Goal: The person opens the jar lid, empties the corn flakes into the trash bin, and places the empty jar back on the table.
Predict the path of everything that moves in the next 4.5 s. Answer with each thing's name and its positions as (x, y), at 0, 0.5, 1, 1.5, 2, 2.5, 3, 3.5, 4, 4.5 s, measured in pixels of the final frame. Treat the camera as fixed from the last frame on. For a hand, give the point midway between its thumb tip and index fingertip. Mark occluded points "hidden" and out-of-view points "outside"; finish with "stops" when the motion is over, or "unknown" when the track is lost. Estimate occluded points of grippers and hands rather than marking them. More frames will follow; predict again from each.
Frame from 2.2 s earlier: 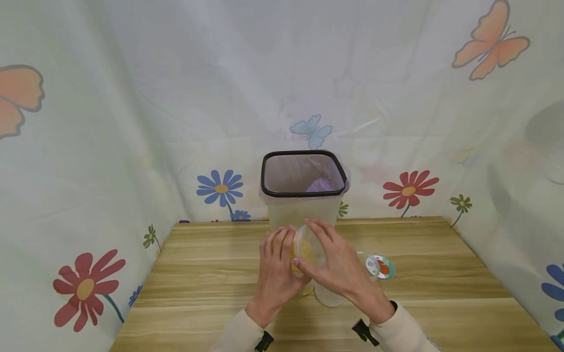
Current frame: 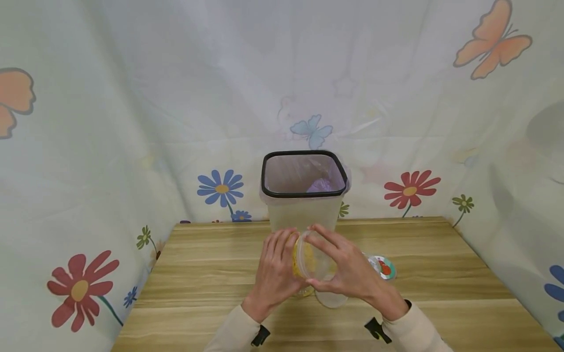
right hand: (309, 257) (308, 259) (303, 239) (305, 239) (304, 245) (301, 252) (307, 239) (304, 243) (305, 259) (304, 248)

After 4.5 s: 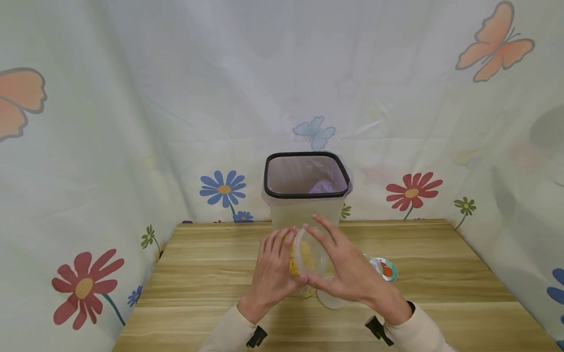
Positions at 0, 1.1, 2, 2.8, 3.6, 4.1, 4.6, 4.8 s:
right hand: (307, 249) (304, 249) (310, 242) (310, 239) (309, 258) (311, 241) stops

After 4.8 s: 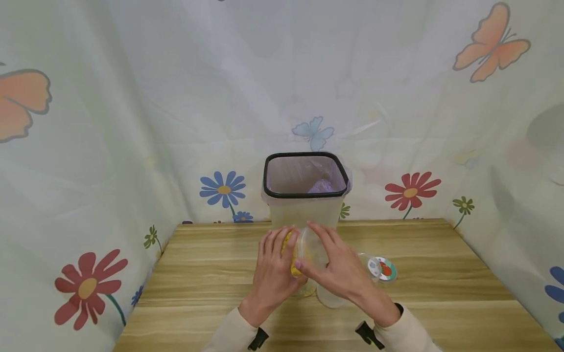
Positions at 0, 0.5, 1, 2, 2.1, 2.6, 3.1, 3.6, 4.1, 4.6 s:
clear plastic corn flakes jar: (290, 253) (288, 253) (284, 251) (247, 255) (243, 255) (232, 254) stops
round translucent plastic lid: (311, 251) (310, 252) (314, 253) (289, 264) (286, 267) (275, 273) (269, 276) (260, 286) (264, 289) (272, 285)
left hand: (308, 249) (306, 251) (295, 248) (255, 252) (251, 251) (240, 251) stops
right hand: (305, 240) (306, 250) (307, 249) (282, 264) (279, 266) (268, 275) (262, 281) (254, 291) (258, 294) (266, 287)

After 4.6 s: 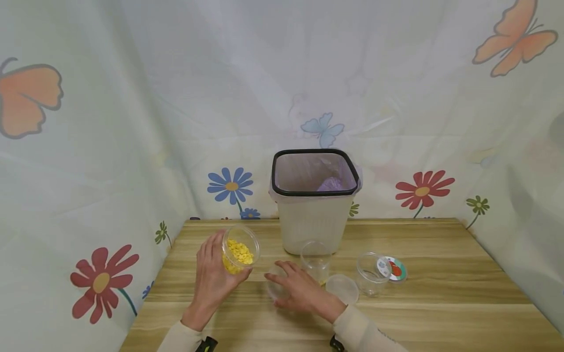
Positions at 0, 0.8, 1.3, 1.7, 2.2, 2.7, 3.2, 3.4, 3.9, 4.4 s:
clear plastic corn flakes jar: (238, 250) (241, 251) (240, 252) (240, 251) (244, 243) (249, 237) (256, 228) (259, 222) (266, 208) (270, 195)
left hand: (245, 248) (248, 249) (247, 249) (247, 248) (251, 241) (256, 235) (263, 225) (266, 220) (272, 207) (276, 193)
right hand: (274, 285) (277, 290) (274, 286) (274, 283) (278, 277) (290, 264) (303, 244) (312, 232) (325, 210) (336, 193)

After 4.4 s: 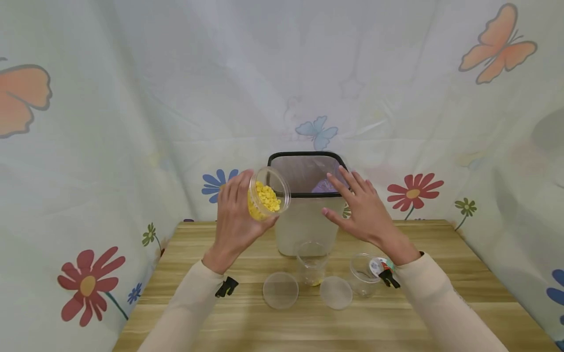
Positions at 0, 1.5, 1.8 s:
clear plastic corn flakes jar: (265, 196) (275, 165) (277, 164)
left hand: (272, 194) (280, 164) (282, 163)
right hand: (330, 194) (345, 164) (348, 168)

